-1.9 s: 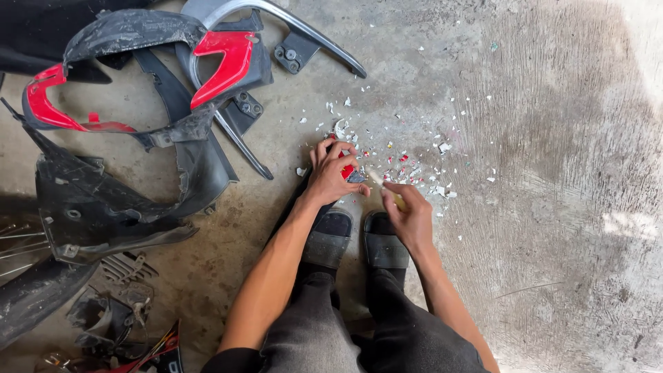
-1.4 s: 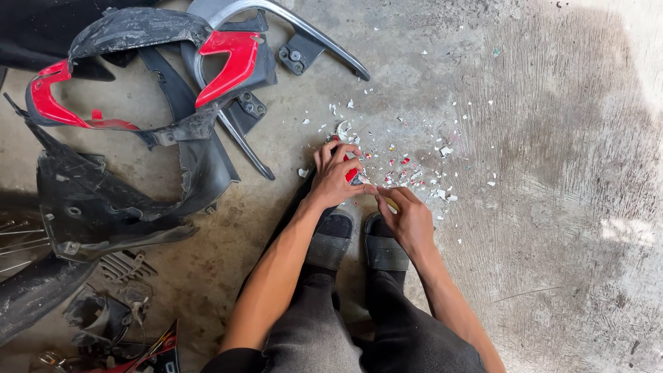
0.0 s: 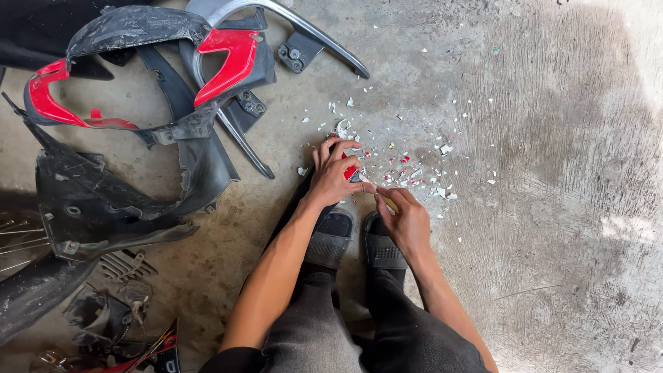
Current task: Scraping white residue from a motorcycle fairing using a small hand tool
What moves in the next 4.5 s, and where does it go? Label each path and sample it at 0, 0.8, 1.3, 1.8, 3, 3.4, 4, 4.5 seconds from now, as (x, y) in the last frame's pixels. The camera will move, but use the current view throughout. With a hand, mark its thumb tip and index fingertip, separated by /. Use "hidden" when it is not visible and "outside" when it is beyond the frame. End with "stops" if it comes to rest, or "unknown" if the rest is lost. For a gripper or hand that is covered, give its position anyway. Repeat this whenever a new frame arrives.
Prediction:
long black fairing panel with red decal: (292, 206) (290, 206) (292, 206) (292, 207) (294, 222) (297, 220) (314, 238) (291, 225)
small yellow-handled scraper knife: (379, 196) (380, 201) (384, 202) (398, 194) (384, 204) (386, 203) (377, 208) (369, 208)
left hand: (379, 189)/(359, 171) (377, 194)/(358, 173) (379, 187)/(357, 173) (378, 198)/(362, 168) (372, 202)/(355, 155) (369, 180)/(363, 177) (361, 192)/(362, 187) (367, 210)/(348, 160)
right hand: (376, 198)/(377, 196) (376, 205)/(377, 201) (379, 200)/(382, 198) (395, 192)/(394, 186) (378, 210)/(386, 203) (383, 207)/(387, 199) (377, 212)/(375, 207) (376, 216)/(370, 208)

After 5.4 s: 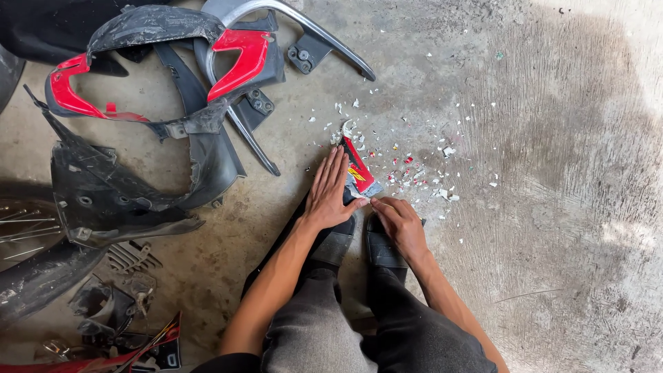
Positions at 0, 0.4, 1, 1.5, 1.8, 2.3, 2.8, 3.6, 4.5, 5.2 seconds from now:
small yellow-handled scraper knife: (370, 201) (370, 199) (371, 199) (371, 203) (370, 203) (371, 200) (389, 199) (390, 202) (379, 217) (377, 215)
left hand: (368, 200)/(346, 155) (369, 199)/(347, 156) (370, 199)/(347, 156) (374, 207)/(346, 156) (371, 205)/(348, 157) (373, 202)/(347, 156) (372, 200)/(349, 157) (356, 219)/(354, 160) (365, 222)/(342, 161) (367, 211)/(339, 158)
right hand: (377, 210)/(370, 201) (377, 208)/(371, 199) (377, 207)/(373, 200) (376, 210)/(375, 208) (375, 212)/(373, 209) (374, 209)/(372, 204) (385, 203)/(385, 199) (382, 202)/(386, 195) (373, 219)/(373, 212) (372, 217)/(370, 210)

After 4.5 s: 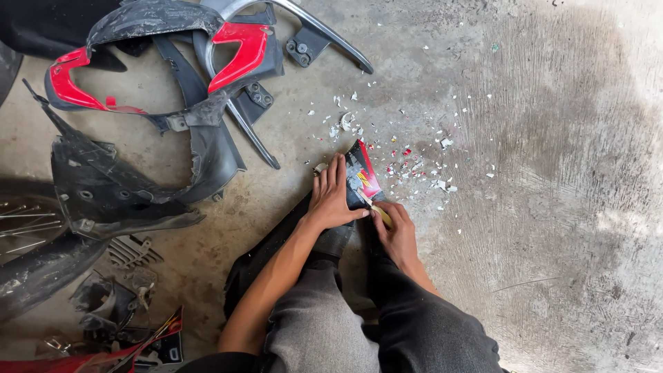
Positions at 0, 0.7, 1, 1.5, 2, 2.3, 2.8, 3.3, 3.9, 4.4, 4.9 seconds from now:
left hand: (365, 217)/(342, 157) (367, 206)/(339, 153) (367, 204)/(337, 153) (368, 203)/(336, 153) (373, 205)/(341, 151) (371, 206)/(341, 153) (370, 202)/(338, 150) (371, 200)/(339, 149) (375, 199)/(339, 148) (370, 205)/(339, 149) (372, 205)/(339, 148)

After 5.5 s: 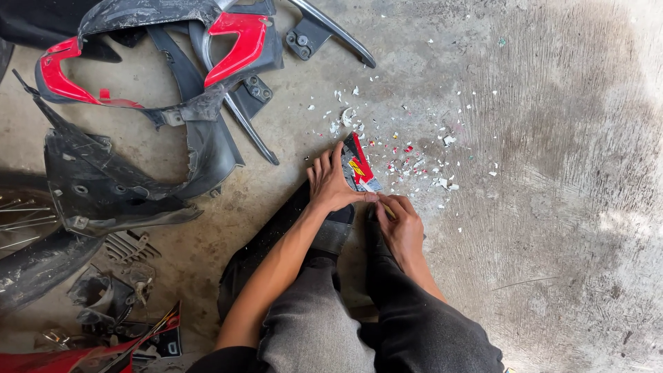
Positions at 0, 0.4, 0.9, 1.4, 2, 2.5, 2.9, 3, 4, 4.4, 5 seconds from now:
long black fairing panel with red decal: (288, 214) (290, 215) (286, 216) (285, 217) (274, 221) stops
small yellow-handled scraper knife: (381, 202) (384, 200) (402, 183) (397, 197) (397, 199) (381, 201) (383, 205) (384, 205) (379, 213) (379, 212) (378, 193)
left hand: (377, 199)/(339, 142) (380, 198)/(340, 143) (378, 204)/(343, 144) (369, 213)/(346, 151) (367, 217)/(348, 153) (374, 207)/(350, 157) (372, 211)/(349, 159) (373, 211)/(349, 160) (369, 205)/(349, 156) stops
right hand: (378, 204)/(377, 199) (381, 203)/(381, 198) (407, 194)/(404, 189) (380, 199)/(384, 197) (384, 201)/(388, 199) (379, 205)/(377, 197) (380, 210)/(380, 200) (382, 211)/(380, 200) (372, 217)/(371, 209) (373, 215)/(371, 208) (382, 205)/(380, 199)

